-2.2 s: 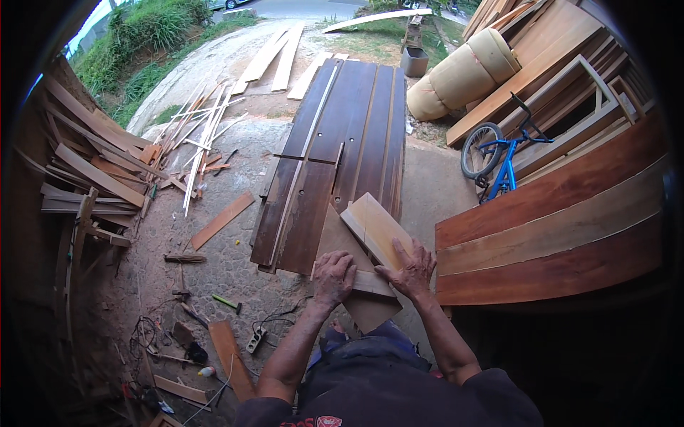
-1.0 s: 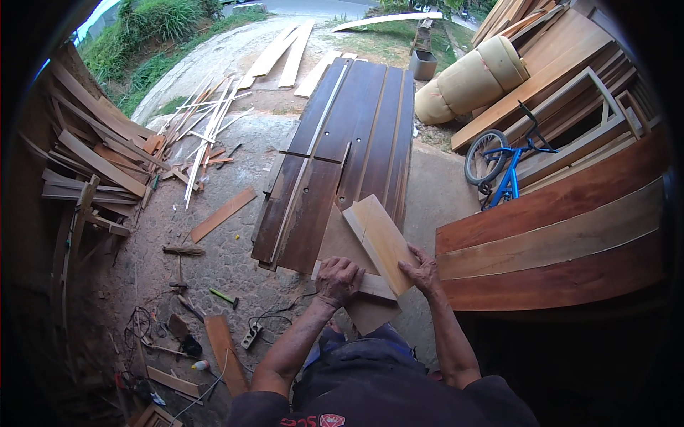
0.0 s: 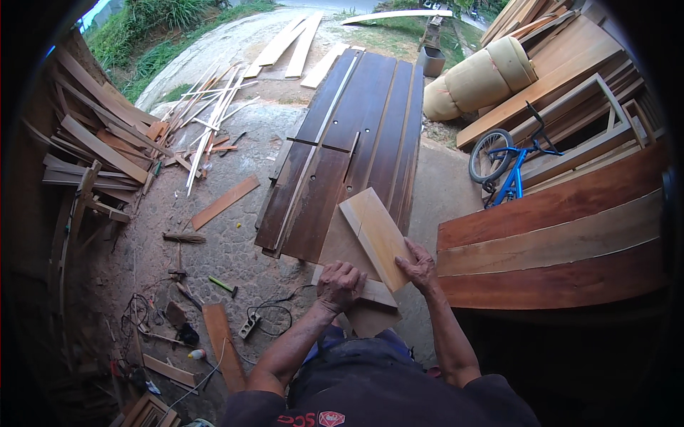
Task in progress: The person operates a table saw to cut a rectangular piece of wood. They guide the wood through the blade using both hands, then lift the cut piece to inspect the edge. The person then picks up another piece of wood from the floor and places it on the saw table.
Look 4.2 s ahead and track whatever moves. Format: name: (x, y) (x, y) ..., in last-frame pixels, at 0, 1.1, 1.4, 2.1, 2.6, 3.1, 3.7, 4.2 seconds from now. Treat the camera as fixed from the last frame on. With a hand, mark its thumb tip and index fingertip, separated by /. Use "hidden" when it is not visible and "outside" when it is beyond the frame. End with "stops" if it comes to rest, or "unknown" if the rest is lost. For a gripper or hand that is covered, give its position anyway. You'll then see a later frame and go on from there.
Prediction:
light wooden board: (377, 237) (371, 239) (367, 234) (367, 232) (362, 234) (366, 231) (359, 232) (358, 231)
brown wooden saw sled with cross fence: (359, 287) (357, 296) (357, 296) (355, 294) (349, 295) (353, 292) (351, 300) (351, 303)
left hand: (364, 274)/(356, 277) (365, 271)/(356, 237) (369, 276)/(367, 243) (380, 298)/(374, 268) (368, 317)/(365, 274) (367, 309)/(362, 276) (365, 319)/(360, 291) (365, 316)/(362, 278)
right hand: (398, 259)/(407, 240) (391, 261)/(402, 239) (389, 257)/(400, 235) (388, 254)/(398, 233) (383, 256)/(393, 234) (386, 253)/(393, 231) (379, 254)/(378, 238) (378, 254)/(377, 237)

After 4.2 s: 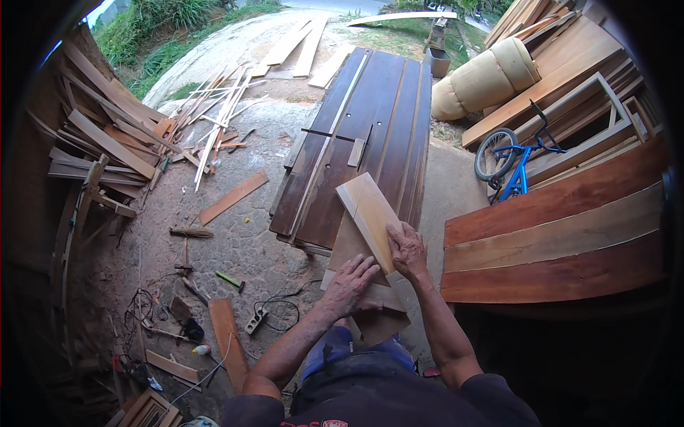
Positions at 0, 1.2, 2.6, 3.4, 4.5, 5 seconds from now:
light wooden board: (371, 220) hidden (365, 210) (364, 208) (369, 213) (368, 212)
left hand: (379, 303)/(376, 265) (371, 276)/(351, 240) unknown

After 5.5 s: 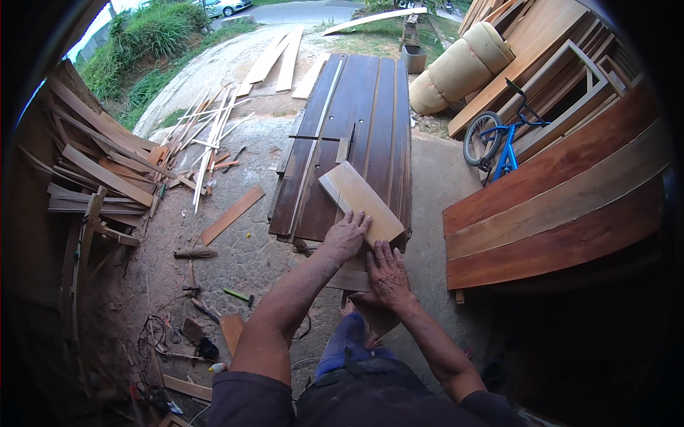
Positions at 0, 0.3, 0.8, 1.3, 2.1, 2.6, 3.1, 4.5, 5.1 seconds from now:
light wooden board: (361, 205) (362, 204) (363, 201) (364, 195) (365, 189) (365, 184) (366, 179) (367, 170) (368, 165)
brown wooden saw sled with cross fence: (357, 279) (360, 281) (360, 276) (362, 271) (363, 263) (364, 258) (365, 253) (366, 242) (368, 237)
left hand: (359, 236)/(367, 215) (364, 237)/(367, 216) (366, 233)/(368, 212) (367, 228)/(369, 207) (368, 220)/(369, 200) (368, 215)/(370, 194) (368, 209)/(371, 191) (370, 198)/(371, 181) (372, 192)/(373, 177)
right hand: (374, 273)/(371, 252) (376, 273)/(370, 252) (377, 269)/(370, 247) (374, 264)/(369, 240) (377, 257)/(368, 233) (375, 252)/(367, 228) (364, 262)/(370, 221) (365, 248)/(375, 206) (369, 237)/(376, 200)

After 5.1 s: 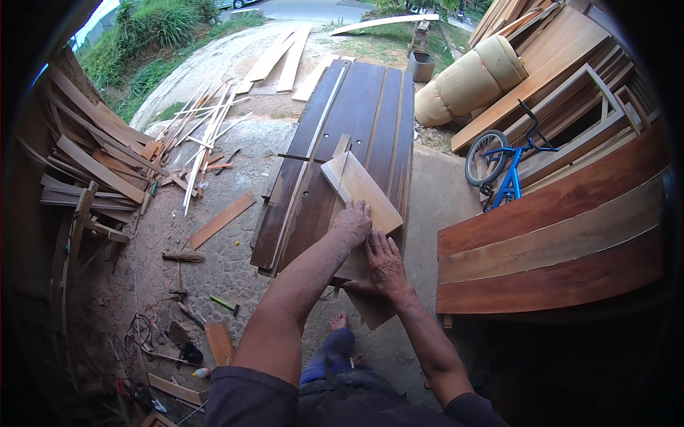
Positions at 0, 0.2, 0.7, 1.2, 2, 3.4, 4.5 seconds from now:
light wooden board: (361, 193) (363, 192) (363, 188) (363, 183) (365, 183) (358, 220) (358, 231)
brown wooden saw sled with cross fence: (356, 270) (356, 269) (357, 264) (358, 258) (364, 255) (355, 299) (349, 305)
left hand: (364, 222)/(366, 205) (364, 221)/(367, 204) (364, 218)/(367, 199) (365, 213)/(368, 194) (363, 209)/(367, 191) (347, 252)/(357, 230) (342, 260)/(354, 235)
right hand: (356, 271)/(367, 234) (359, 265)/(367, 233) (362, 259)/(367, 229) (360, 255)/(369, 222) (378, 220)/(391, 199) (378, 249)/(386, 234) (379, 262)/(395, 244)

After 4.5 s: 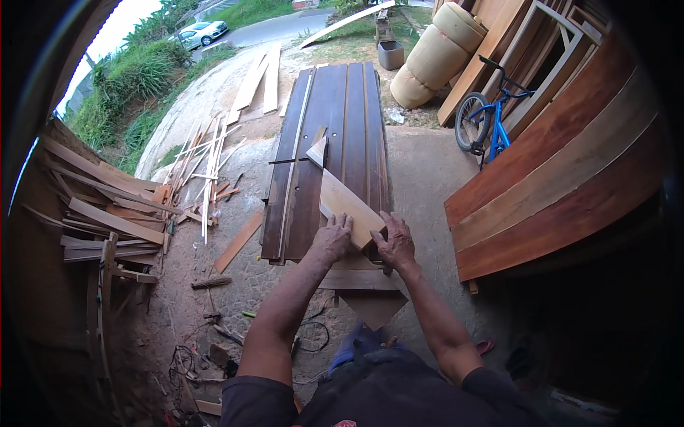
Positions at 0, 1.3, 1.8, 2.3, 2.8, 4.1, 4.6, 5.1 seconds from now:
right hand: (373, 232)/(385, 213) (384, 268)/(384, 257) (374, 267)/(375, 252) (373, 272)/(371, 259) (375, 263)/(376, 250) (389, 240)/(382, 216) stops

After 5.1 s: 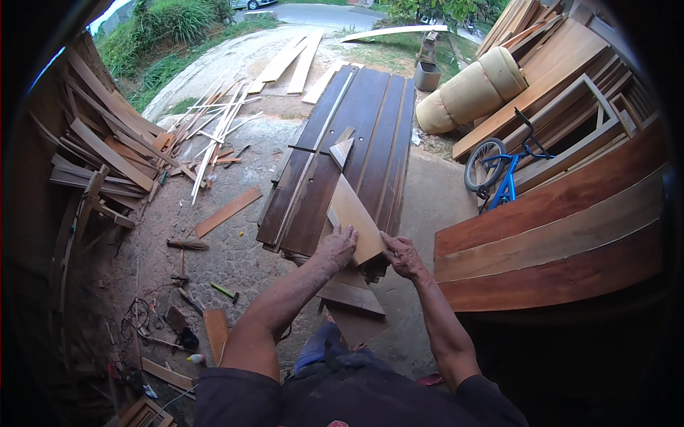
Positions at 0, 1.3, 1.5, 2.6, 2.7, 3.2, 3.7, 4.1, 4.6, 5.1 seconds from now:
brown wooden saw sled with cross fence: (345, 295) (345, 295) (346, 295) (345, 293) (346, 291) (347, 291) (346, 287) (345, 287) (346, 286) (348, 281)
right hand: (384, 253)/(383, 232) (384, 254)/(385, 234) (377, 258)/(388, 236) (356, 269)/(368, 242) (357, 268)/(369, 243) (358, 267)/(369, 241) (358, 263)/(370, 236) (362, 295)/(379, 270) (356, 306)/(369, 278) (357, 298)/(370, 272)

